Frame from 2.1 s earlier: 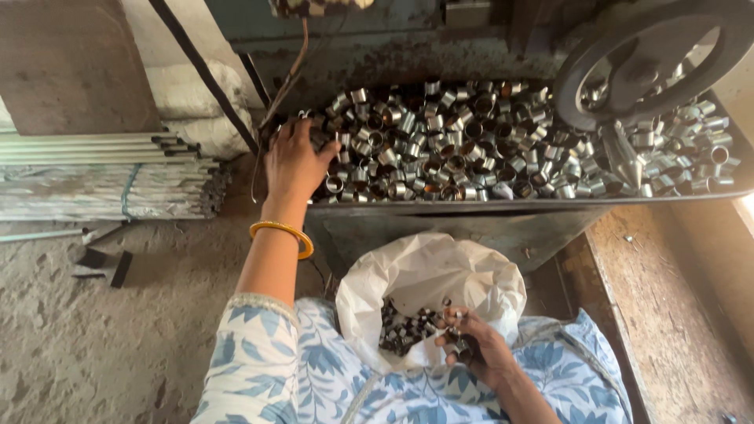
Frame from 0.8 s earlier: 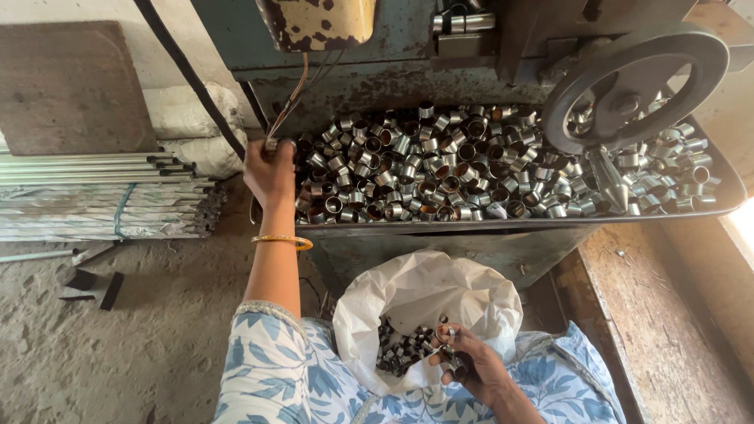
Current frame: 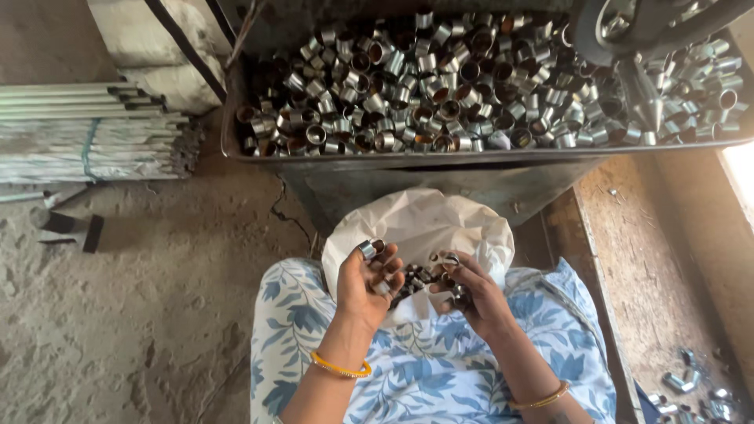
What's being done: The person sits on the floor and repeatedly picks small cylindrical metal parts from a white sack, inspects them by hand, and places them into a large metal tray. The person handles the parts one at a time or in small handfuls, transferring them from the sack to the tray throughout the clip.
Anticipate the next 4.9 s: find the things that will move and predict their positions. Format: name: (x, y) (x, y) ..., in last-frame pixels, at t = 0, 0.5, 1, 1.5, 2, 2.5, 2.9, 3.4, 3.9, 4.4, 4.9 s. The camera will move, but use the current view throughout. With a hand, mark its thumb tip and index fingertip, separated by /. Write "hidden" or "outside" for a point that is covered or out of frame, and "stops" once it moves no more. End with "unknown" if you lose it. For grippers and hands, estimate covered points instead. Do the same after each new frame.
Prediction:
handful of shiny metal sleeves: (377, 264) (396, 272) (413, 277) (413, 304) (413, 285) hidden hidden hidden hidden hidden hidden
handful of shiny metal sleeves: hidden hidden hidden hidden hidden (289, 119) (289, 110) (262, 94) (405, 229) (420, 277) (373, 265)
left hand: (365, 245)/(377, 247) (378, 259)/(396, 260) (412, 277)/(415, 267) (408, 290)/(403, 276) (413, 282)/(407, 265) (329, 138)/(282, 94) (318, 121)/(296, 98) (230, 53)/(247, 65) (382, 190)/(399, 198) (422, 255)/(417, 258) (358, 233)/(377, 247)
right hand: (452, 269)/(441, 257) (424, 268)/(415, 253) (424, 281)/(420, 254) (410, 318)/(400, 280) (420, 302)/(423, 277) (427, 301)/(428, 288) (424, 302)/(425, 293) (439, 284)/(427, 282) (462, 255)/(421, 258) (449, 271)/(426, 275) (454, 262)/(426, 263)

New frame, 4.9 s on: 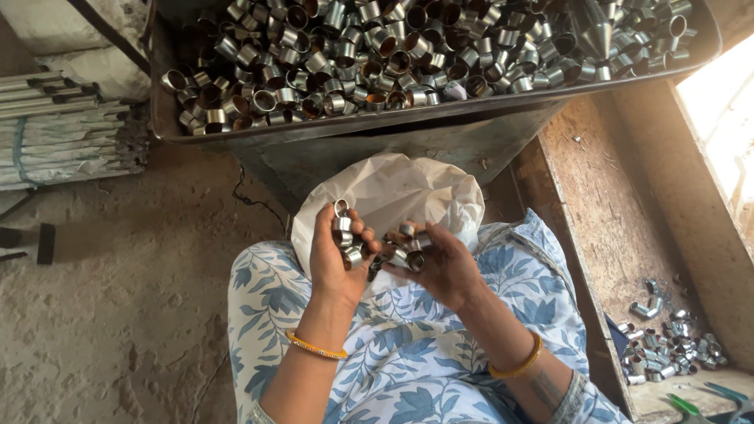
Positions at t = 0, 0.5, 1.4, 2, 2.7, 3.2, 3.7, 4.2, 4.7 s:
handful of shiny metal sleeves: (348, 236) (380, 278) (365, 274) (373, 275) (374, 281) (372, 276) (375, 243) (369, 249) (373, 255)
handful of shiny metal sleeves: hidden hidden hidden outside outside outside (423, 225) (437, 264) (451, 263)
left hand: (328, 205)/(350, 217) (388, 235)/(399, 250) (351, 247)/(372, 248) (362, 248)/(381, 252) (367, 252)/(384, 256) (365, 246)/(378, 250) (407, 236)/(389, 224) (350, 218)/(373, 223) (352, 226)/(365, 221)
right hand: (429, 224)/(403, 229) (424, 237)/(413, 221) (430, 123)/(447, 72) (363, 28)/outside (391, 5)/outside outside (429, 201)/(420, 200) (453, 243)/(434, 248) (470, 243)/(459, 249)

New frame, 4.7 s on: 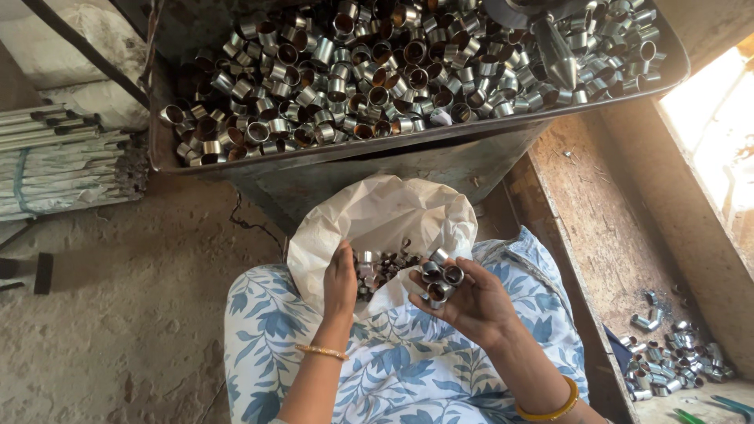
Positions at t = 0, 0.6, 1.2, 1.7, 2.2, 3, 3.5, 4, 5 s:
handful of shiny metal sleeves: (439, 278) (399, 267) (395, 269) (395, 267) (450, 237) (446, 257) (443, 256) (447, 257) hidden
handful of shiny metal sleeves: hidden hidden hidden hidden hidden (226, 125) (220, 117) (211, 98) (403, 273)
left hand: (341, 244)/(355, 237) (377, 257)/(400, 257) (375, 260)/(393, 252) (377, 257)/(393, 250) (361, 250)/(355, 237) (280, 143)/(234, 113) (245, 120)/(219, 99) (228, 98)/(206, 94) (415, 274)/(404, 249)
right hand: (457, 257)/(446, 265) (418, 254)/(407, 243) (412, 246)/(399, 238) (416, 238)/(400, 233) (466, 222)/(453, 229) (447, 235)/(440, 243) (445, 236)/(440, 241) (447, 236)/(442, 242) (419, 254)/(387, 265)

